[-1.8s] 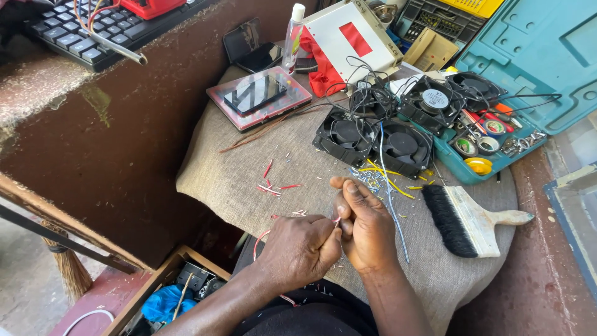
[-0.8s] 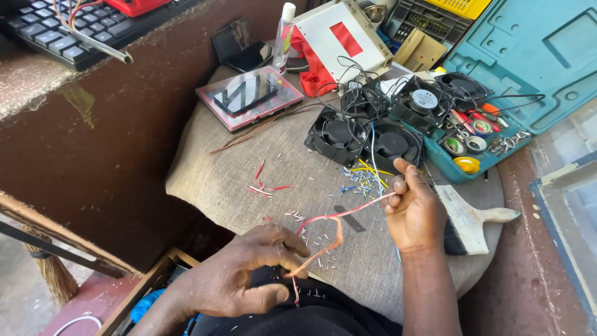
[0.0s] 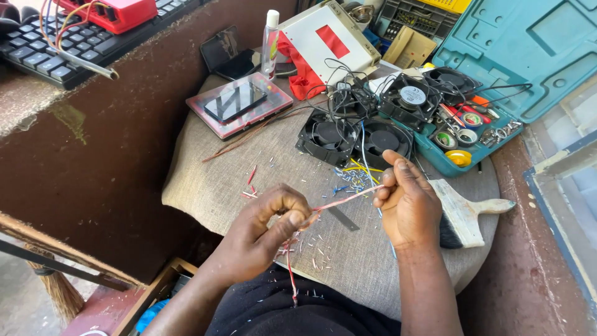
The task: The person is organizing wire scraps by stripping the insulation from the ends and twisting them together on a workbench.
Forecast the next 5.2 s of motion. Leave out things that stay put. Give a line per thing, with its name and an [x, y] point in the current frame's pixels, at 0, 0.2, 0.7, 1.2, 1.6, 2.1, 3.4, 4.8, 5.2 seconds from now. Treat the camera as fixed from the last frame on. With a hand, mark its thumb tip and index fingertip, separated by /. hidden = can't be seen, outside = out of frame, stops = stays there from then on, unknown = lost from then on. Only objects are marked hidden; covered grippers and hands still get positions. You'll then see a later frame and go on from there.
bare copper wire strands: [308, 222] [308, 231] [301, 233] [239, 243] [248, 225] [235, 218] [17, 259] outside outside
red and white insulation strip: [336, 203] [330, 207] [323, 198] [295, 196] [304, 169] [341, 173] [426, 146] [418, 170] [340, 183]
blue and white insulation strip: [372, 179] [372, 179] [372, 179] [372, 179] [372, 179] [372, 179] [372, 179] [407, 183] [319, 195]
left hand: [302, 214]/[305, 226] [271, 224]/[294, 219] [311, 223]/[317, 208] [266, 199]/[292, 196] [255, 193]/[278, 218] [259, 196]/[267, 243] [27, 210]/[79, 266] [8, 222]/[52, 268] outside/[21, 270]
right hand: [399, 164]/[385, 155] [393, 166]/[379, 157] [381, 154]/[372, 140] [319, 162]/[304, 160] [314, 161]/[303, 161] [360, 130]/[355, 126] [449, 83]/[436, 77] [424, 136]/[428, 161] [351, 142]/[350, 155]

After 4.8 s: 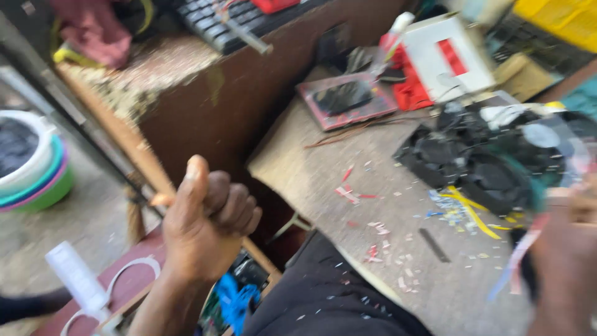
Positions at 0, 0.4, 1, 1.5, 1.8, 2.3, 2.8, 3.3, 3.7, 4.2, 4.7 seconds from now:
bare copper wire strands: [165, 200] [151, 196] [286, 215] [401, 299] [481, 203] [564, 229] [582, 244] [569, 222] [565, 209] [508, 196] [508, 149]
red and white insulation strip: [539, 226] [470, 217] [466, 215] [468, 224] stops
blue and white insulation strip: [532, 238] [462, 225] [457, 218] [459, 224] stops
left hand: [194, 162]/[208, 211] [185, 156]/[193, 206] [224, 158]/[225, 214] [367, 124]/[359, 188] [426, 253]/[418, 210] [419, 279]/[430, 259] [423, 297]/[398, 298] [438, 311]/[408, 312] [434, 291]/[427, 288] [399, 265]/[401, 261] [404, 231]/[413, 219]
right hand: [562, 191]/[555, 219] [501, 178]/[489, 190] [476, 234]/[477, 214] [404, 250]/[369, 232] [483, 229]/[475, 219] [545, 240]/[546, 235] [569, 261]/[562, 250] [552, 234]/[551, 226] [541, 208]/[544, 207] [501, 215]/[493, 207] [512, 173]/[496, 161]

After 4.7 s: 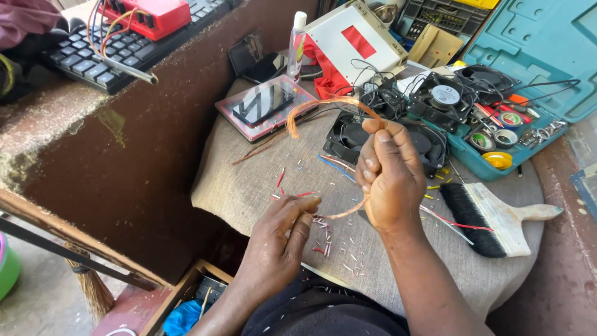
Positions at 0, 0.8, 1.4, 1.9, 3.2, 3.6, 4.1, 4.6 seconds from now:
bare copper wire strands: [371, 114] [556, 184] [314, 137] [281, 168] [265, 162] [267, 161] [259, 162] [261, 161]
utility knife blade: [371, 222] [371, 222] [371, 222] [366, 222] [353, 226] [352, 226] [442, 147] [304, 287]
left hand: [310, 216]/[320, 201] [363, 192]/[365, 156] [331, 226]/[345, 211] [329, 224]/[342, 213] [331, 215]/[321, 212] [330, 217]/[324, 214] [327, 217]/[318, 213] [329, 217]/[320, 215]
right hand: [381, 134]/[366, 127] [555, 212]/[544, 199] [329, 144]/[316, 143] [374, 214]/[381, 207] [349, 228]/[347, 211] [352, 227]/[349, 208] [450, 186]/[440, 126] [309, 304]/[293, 305]

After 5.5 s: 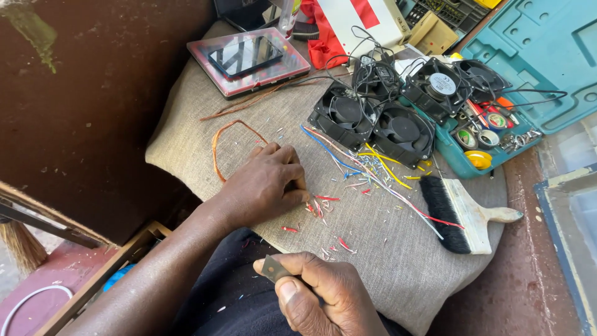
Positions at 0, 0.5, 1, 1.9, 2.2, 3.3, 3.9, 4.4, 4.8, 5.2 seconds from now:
utility knife blade: [278, 272] [292, 253] [403, 128] [340, 180] [340, 192] [343, 205] [332, 154] [452, 121] [329, 208] [330, 210]
right hand: [283, 282]/[255, 269] [301, 263]/[278, 245] [431, 121]/[419, 148] [344, 189]/[332, 178] [339, 199]/[332, 178] [335, 220]/[338, 185] [365, 148]/[326, 154] [472, 130]/[442, 121] [332, 210]/[323, 197] [325, 209]/[322, 202]

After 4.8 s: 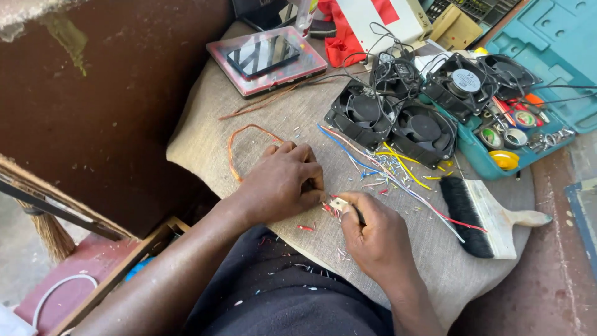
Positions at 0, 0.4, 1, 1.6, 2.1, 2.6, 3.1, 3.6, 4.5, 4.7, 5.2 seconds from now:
left hand: [324, 199]/[318, 192] [326, 200]/[316, 193] [325, 199]/[317, 193] [321, 194]/[316, 193] [320, 192]/[314, 192] stops
right hand: [348, 209]/[339, 196] [341, 208]/[338, 201] [342, 213]/[331, 203] [337, 212]/[333, 198] [336, 214]/[330, 197] [347, 211]/[334, 189] [336, 213]/[327, 192] [337, 215]/[325, 193] [337, 210]/[329, 192] [336, 210]/[328, 191] [340, 218]/[327, 200]

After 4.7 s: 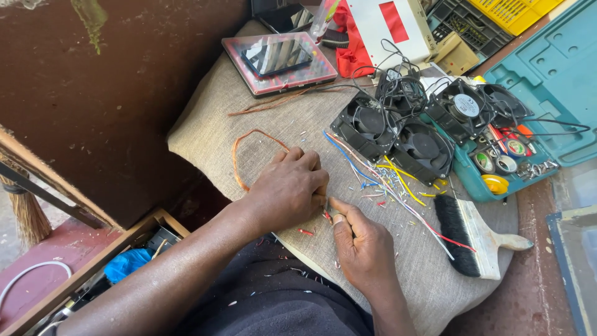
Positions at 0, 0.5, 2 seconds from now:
bare copper wire strands: [254, 131] [252, 133] [261, 181]
utility knife blade: [339, 217] [338, 222] [369, 204]
left hand: [322, 196]/[315, 195] [322, 196]/[318, 194] [329, 220]/[333, 212]
right hand: [339, 218]/[332, 199] [342, 226]/[329, 207] [346, 228]/[340, 217]

